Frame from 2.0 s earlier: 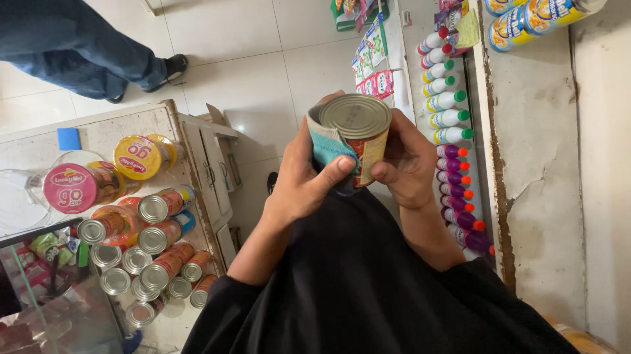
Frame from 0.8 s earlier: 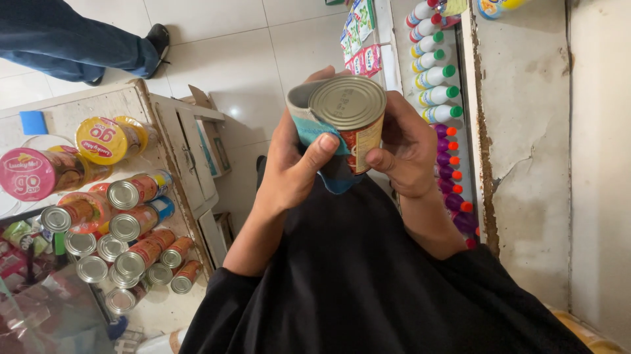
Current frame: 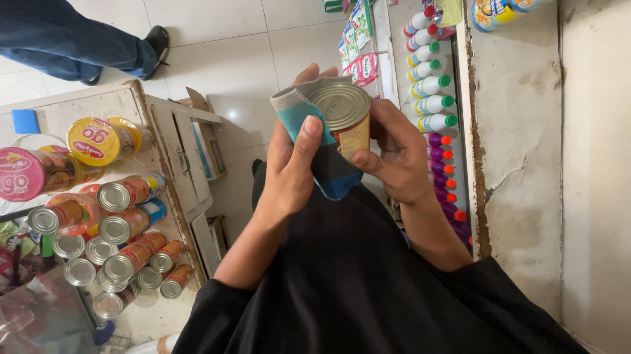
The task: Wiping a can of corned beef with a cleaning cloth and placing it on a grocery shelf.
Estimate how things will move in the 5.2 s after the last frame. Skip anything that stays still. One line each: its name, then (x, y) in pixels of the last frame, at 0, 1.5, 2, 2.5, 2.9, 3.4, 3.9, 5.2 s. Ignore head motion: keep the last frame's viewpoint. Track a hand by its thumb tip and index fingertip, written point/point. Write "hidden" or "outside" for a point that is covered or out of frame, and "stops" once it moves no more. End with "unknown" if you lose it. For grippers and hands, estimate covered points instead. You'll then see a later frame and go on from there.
red and yellow corned beef can: (344, 118) (286, 95) (319, 69) (318, 61) (296, 57) (262, 80) (267, 75) (270, 73)
teal, grey and blue cleaning cloth: (314, 138) (258, 71) (286, 60) (278, 55) (254, 52) (222, 86) (209, 80) (215, 77)
left hand: (316, 121)/(314, 72) (282, 125)/(286, 53) (269, 60)/(308, 15) (300, 102)/(297, 10) (274, 89)/(281, 13) (250, 121)/(266, 16) (240, 100)/(248, 20) (238, 84)/(255, 16)
right hand: (352, 157)/(353, 105) (286, 131)/(308, 85) (308, 114)/(358, 69) (312, 110)/(349, 61) (284, 107)/(324, 59) (269, 133)/(295, 88) (268, 120)/(303, 77) (267, 116)/(302, 71)

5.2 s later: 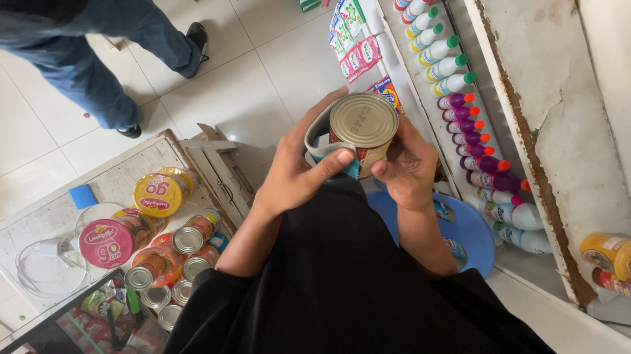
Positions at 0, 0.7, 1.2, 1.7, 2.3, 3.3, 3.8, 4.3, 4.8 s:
red and yellow corned beef can: (363, 132) (360, 134) (370, 141) (351, 146) (331, 164) (307, 221) (323, 217) (317, 206) (328, 211)
teal, grey and blue cleaning cloth: (324, 154) (340, 157) (345, 163) (326, 169) (284, 173) (293, 250) (317, 248) (322, 241) (305, 240)
left hand: (352, 156)/(343, 89) (377, 165)/(355, 83) (386, 177)/(371, 94) (365, 177)/(339, 99) (262, 188)/(284, 117) (270, 261)/(278, 236) (290, 255)/(303, 234) (303, 252)/(301, 229) (286, 258)/(289, 236)
right hand: (363, 168)/(380, 116) (364, 175)/(370, 133) (366, 190)/(380, 130) (347, 195)/(356, 134) (330, 209)/(344, 133) (309, 249)/(297, 207) (336, 252)/(309, 210) (330, 245)/(307, 195) (338, 230)/(316, 200)

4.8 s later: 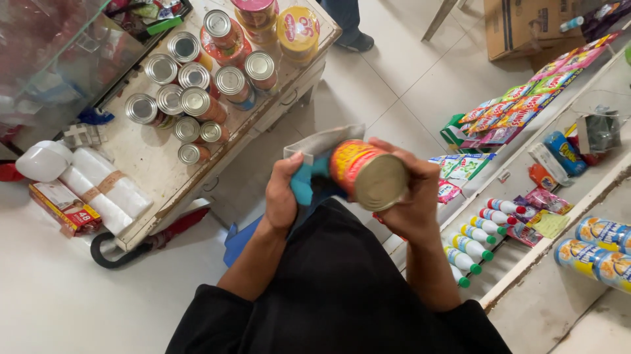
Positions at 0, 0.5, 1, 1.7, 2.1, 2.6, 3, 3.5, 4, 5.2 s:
red and yellow corned beef can: (369, 175) (336, 177) (383, 165) (442, 184) (519, 197) (572, 212) (563, 213) (545, 210) (531, 197) (546, 269)
teal, grey and blue cleaning cloth: (314, 172) (293, 181) (318, 185) (386, 177) (464, 185) (517, 173) (533, 164) (567, 181) (588, 174) (560, 250)
left hand: (290, 160)/(311, 156) (285, 157)/(312, 126) (310, 167)/(330, 127) (400, 148)/(426, 141) (491, 157)/(501, 159) (546, 133)/(539, 149) (570, 129)/(556, 151) (597, 177)/(597, 187) (590, 181)/(617, 181) (539, 280)/(614, 254)
right hand: (351, 192)/(377, 160) (322, 193)/(362, 153) (349, 190)/(414, 149) (405, 202)/(460, 174) (479, 201)/(548, 203) (530, 206)/(595, 225) (528, 204)/(579, 231) (514, 190)/(550, 223) (508, 182)/(538, 208) (496, 277)/(537, 273)

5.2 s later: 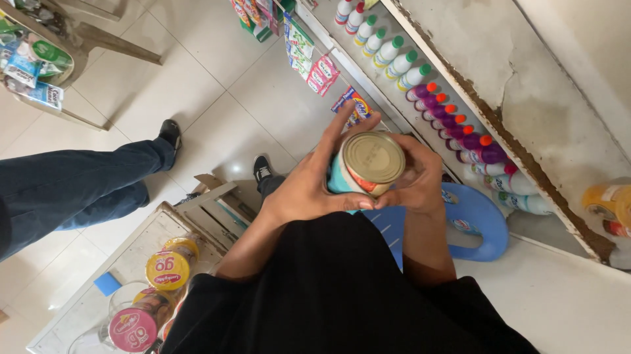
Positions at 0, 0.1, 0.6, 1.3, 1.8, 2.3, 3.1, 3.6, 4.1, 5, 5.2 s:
red and yellow corned beef can: (370, 162) (375, 158) (370, 146) (366, 152) (370, 162) (382, 163) (389, 157) (386, 153) (383, 152) (369, 152) (377, 155)
teal, grey and blue cleaning cloth: (338, 179) (345, 178) (340, 165) (336, 168) (344, 177) (357, 178) (359, 175) (356, 173) (356, 173) (341, 172) (349, 175)
left hand: (371, 209)/(351, 105) (374, 204)/(358, 110) (381, 193)/(366, 103) (383, 202)/(377, 114) (389, 209)/(381, 129) (404, 203)/(386, 129) (398, 197)/(388, 122) (396, 195)/(385, 118) (396, 194)/(383, 118) (390, 200)/(377, 113) (393, 201)/(380, 119)
right hand: (376, 205)/(384, 138) (379, 203)/(388, 135) (373, 183)/(383, 122) (358, 196)/(374, 134) (368, 202)/(378, 150) (383, 201)/(396, 146) (376, 191)/(405, 144) (374, 190)/(402, 143) (370, 190)/(394, 143) (362, 195)/(381, 148) (373, 194)/(390, 142)

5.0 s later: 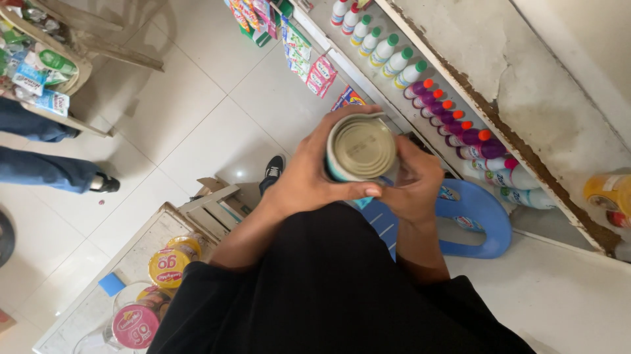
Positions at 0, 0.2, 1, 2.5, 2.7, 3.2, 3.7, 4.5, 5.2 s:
red and yellow corned beef can: (363, 148) (371, 150) (341, 143) (241, 118) (243, 120) (283, 126) (316, 131) (349, 123) (374, 123)
teal, grey and blue cleaning cloth: (334, 167) (342, 170) (321, 163) (212, 132) (214, 134) (240, 145) (276, 147) (319, 143) (348, 144)
left hand: (383, 195)/(370, 107) (386, 196)/(373, 114) (363, 175)/(346, 103) (262, 146)/(238, 81) (264, 142)/(240, 85) (281, 173)/(271, 88) (315, 181)/(312, 93) (337, 151)/(335, 83) (378, 157)/(359, 86)
right hand: (357, 191)/(377, 144) (368, 190)/(386, 138) (337, 180)/(358, 130) (241, 145)/(268, 94) (239, 140)/(267, 97) (270, 164)/(304, 115) (303, 174)/(337, 119) (327, 152)/(361, 107) (358, 160)/(388, 108)

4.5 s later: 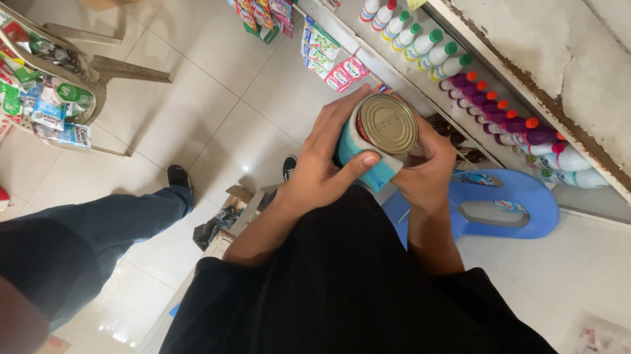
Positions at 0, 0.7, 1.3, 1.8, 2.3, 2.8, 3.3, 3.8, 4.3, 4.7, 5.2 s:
red and yellow corned beef can: (385, 127) (406, 121) (433, 132) (434, 135) (434, 131) (442, 126) (444, 125) (442, 129) (442, 130) (429, 121) (441, 125)
teal, grey and blue cleaning cloth: (359, 152) (386, 148) (422, 159) (433, 157) (435, 153) (438, 155) (442, 155) (445, 161) (449, 163) (444, 169) (440, 148)
left hand: (379, 159)/(366, 89) (419, 156)/(389, 87) (455, 162)/(419, 93) (436, 138)/(433, 96) (462, 153)/(448, 109) (460, 151)/(451, 113) (467, 151)/(456, 114) (471, 160)/(459, 117) (477, 161)/(466, 119) (467, 173)/(468, 141) (462, 141)/(448, 105)
right hand: (363, 158)/(390, 106) (393, 160)/(416, 102) (422, 171)/(434, 115) (417, 168)/(440, 113) (427, 161)/(441, 111) (429, 165)/(449, 108) (434, 160)/(452, 107) (433, 163)/(446, 111) (435, 163)/(447, 108) (429, 167)/(448, 110) (432, 157)/(447, 109)

